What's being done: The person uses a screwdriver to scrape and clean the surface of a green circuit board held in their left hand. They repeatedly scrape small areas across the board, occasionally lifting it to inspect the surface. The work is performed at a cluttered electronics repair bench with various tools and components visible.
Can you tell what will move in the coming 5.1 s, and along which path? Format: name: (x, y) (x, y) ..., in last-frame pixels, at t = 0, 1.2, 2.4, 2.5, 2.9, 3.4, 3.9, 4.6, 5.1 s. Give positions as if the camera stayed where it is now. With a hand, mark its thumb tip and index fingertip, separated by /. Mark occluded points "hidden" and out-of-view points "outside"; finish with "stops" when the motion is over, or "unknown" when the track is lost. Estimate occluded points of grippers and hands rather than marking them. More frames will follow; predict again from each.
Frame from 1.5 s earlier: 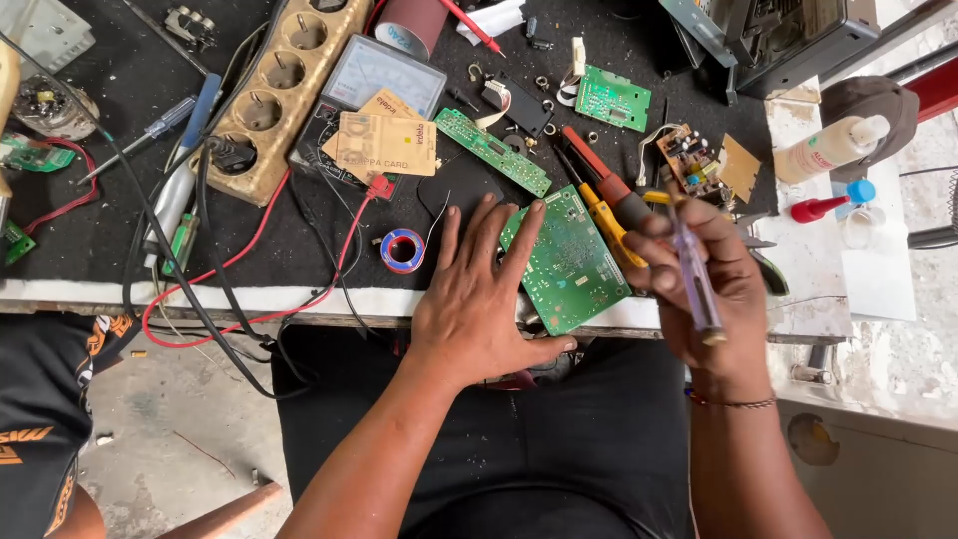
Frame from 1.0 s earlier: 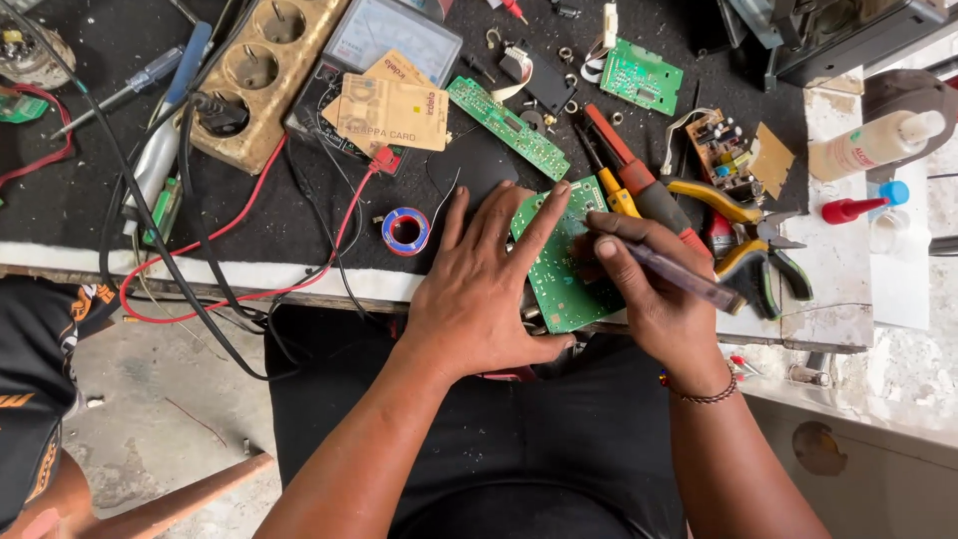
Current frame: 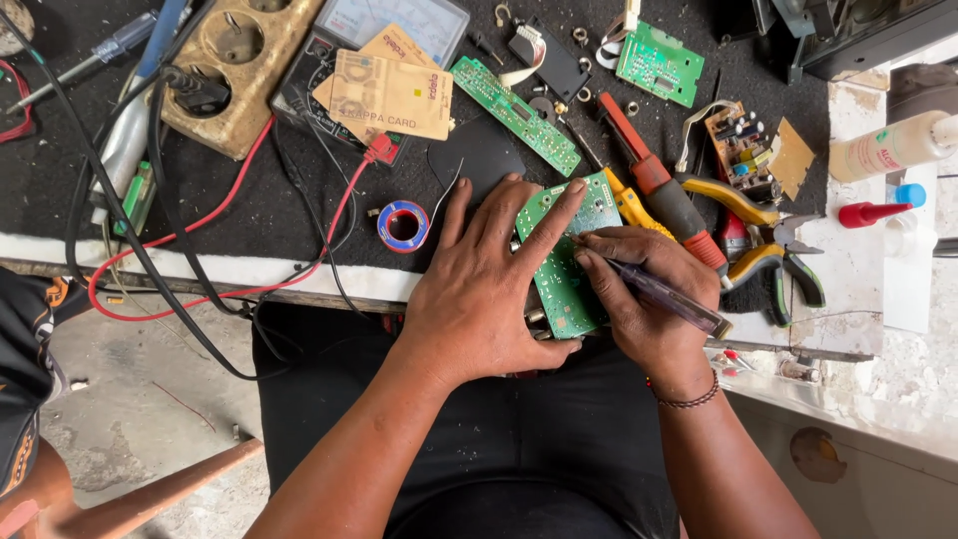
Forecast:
screwdriver with translucent purple handle: (650, 286) (680, 275) (649, 298) stops
right hand: (586, 253)/(590, 249) (598, 249)/(610, 233) (586, 260)/(593, 255) stops

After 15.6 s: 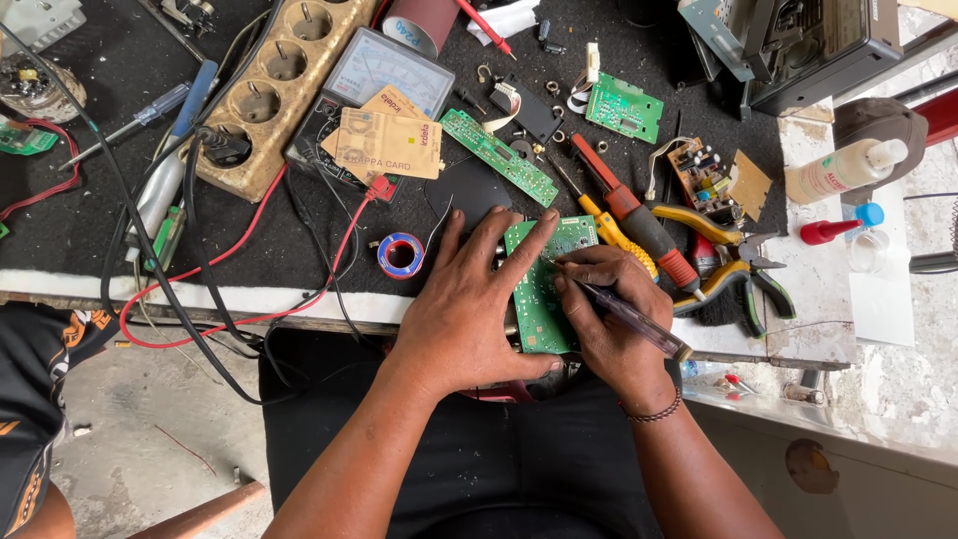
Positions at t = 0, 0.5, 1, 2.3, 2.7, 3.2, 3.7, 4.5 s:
right hand: (561, 279)/(571, 279) (559, 276)/(566, 276) (569, 276)/(574, 270) (568, 287)/(612, 248) (576, 287)/(606, 253) (571, 289)/(596, 253) stops

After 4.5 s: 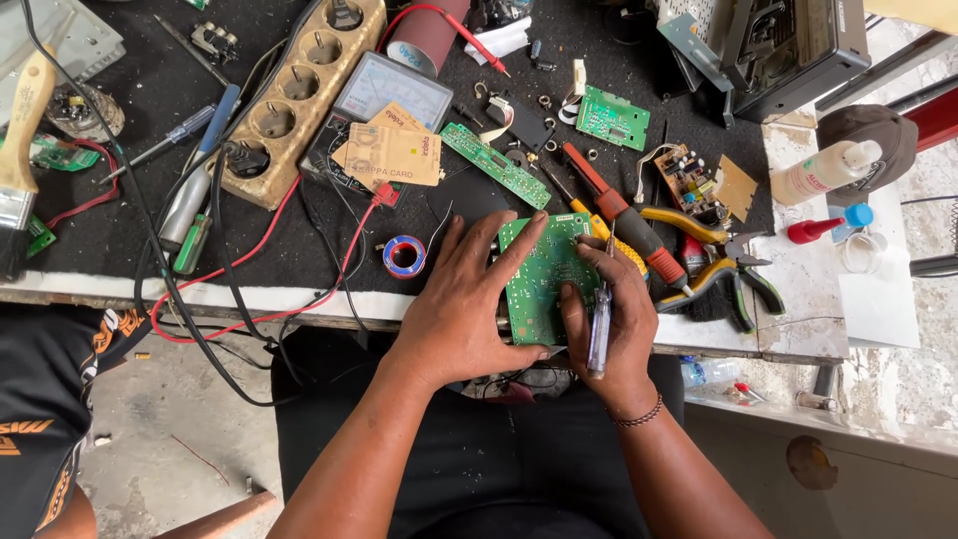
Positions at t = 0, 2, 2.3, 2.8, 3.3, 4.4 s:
screwdriver with translucent purple handle: (603, 301) (595, 299) (597, 302) (599, 302) (624, 318) (599, 311)
left hand: (547, 357)/(544, 216) outside (714, 454)/(686, 454) (553, 362)/(531, 207) (533, 365)/(533, 215) (528, 369)/(538, 220)
right hand: (566, 284)/(583, 252) (562, 281)/(574, 250) (561, 283)/(576, 250) (563, 284)/(579, 251) (598, 292)/(591, 253) (570, 291)/(564, 283)

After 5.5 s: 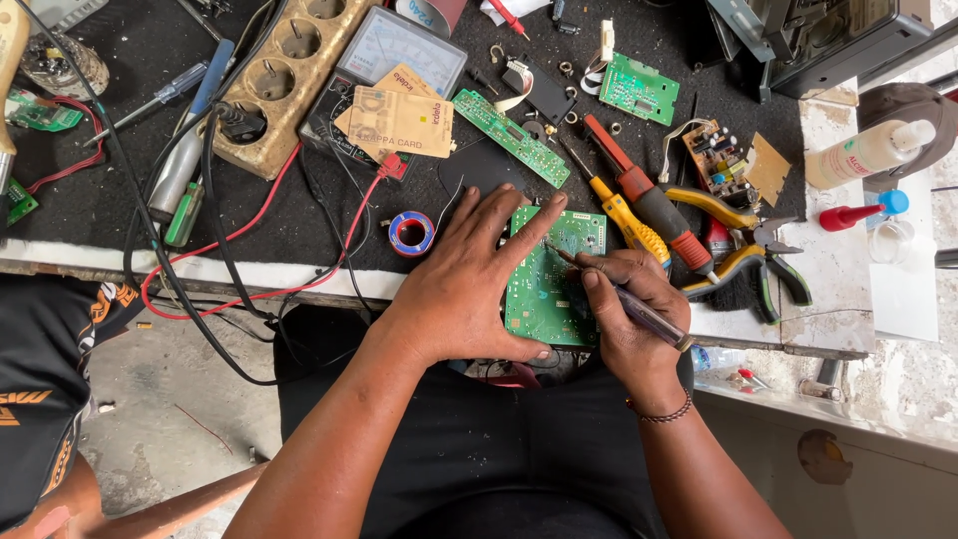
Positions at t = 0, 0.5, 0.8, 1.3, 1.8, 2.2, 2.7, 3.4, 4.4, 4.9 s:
right hand: (590, 272)/(583, 263) (574, 276)/(582, 267) (583, 267)/(585, 253) (571, 265)/(572, 256) (566, 267)/(565, 264) (567, 270)/(562, 265) (568, 267)/(566, 267) (566, 271)/(562, 271) (566, 269)/(562, 272) (567, 265)/(568, 266)

